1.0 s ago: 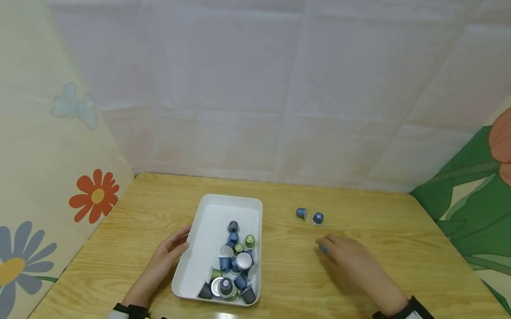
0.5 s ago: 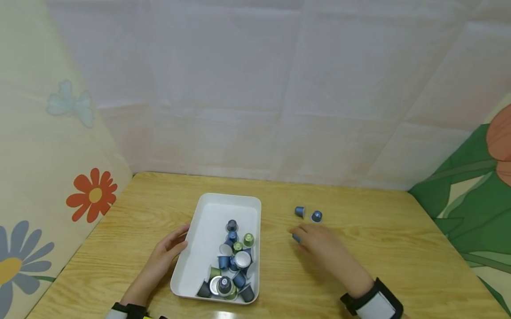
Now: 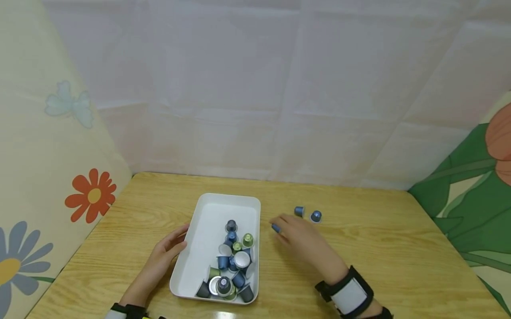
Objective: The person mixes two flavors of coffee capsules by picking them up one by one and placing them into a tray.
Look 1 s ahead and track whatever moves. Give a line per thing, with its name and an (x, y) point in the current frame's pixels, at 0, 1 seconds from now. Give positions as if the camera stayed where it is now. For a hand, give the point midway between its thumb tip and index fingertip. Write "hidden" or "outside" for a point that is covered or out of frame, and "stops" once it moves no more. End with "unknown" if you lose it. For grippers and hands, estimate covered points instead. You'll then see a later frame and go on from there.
blue coffee capsule: (275, 228) (241, 216)
right hand: (283, 230) (248, 219)

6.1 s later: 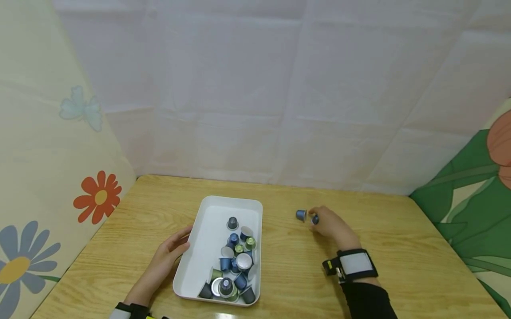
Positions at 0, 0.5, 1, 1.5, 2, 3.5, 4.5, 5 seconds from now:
blue coffee capsule: (315, 219) (313, 218) (314, 219) (314, 218) (315, 218) (280, 215) (249, 242) (241, 247)
right hand: (321, 221) (319, 220) (320, 221) (321, 222) (321, 222) (285, 219) (256, 243) (249, 249)

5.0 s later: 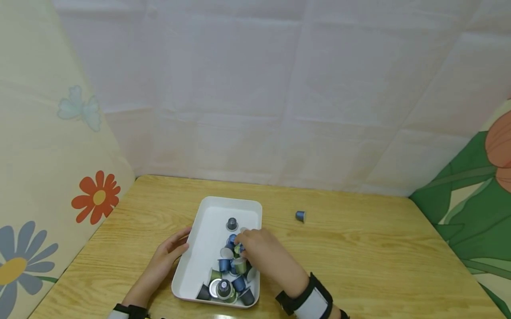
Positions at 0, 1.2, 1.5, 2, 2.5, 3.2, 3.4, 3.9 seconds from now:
right hand: (249, 250) (267, 221) (279, 214) (296, 210) (302, 211) (309, 221) stops

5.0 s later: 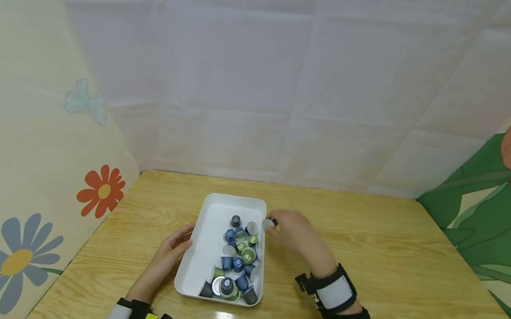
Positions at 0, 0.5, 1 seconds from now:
blue coffee capsule: (270, 223) (245, 247) (233, 261)
right hand: (277, 226) (253, 249) (240, 265)

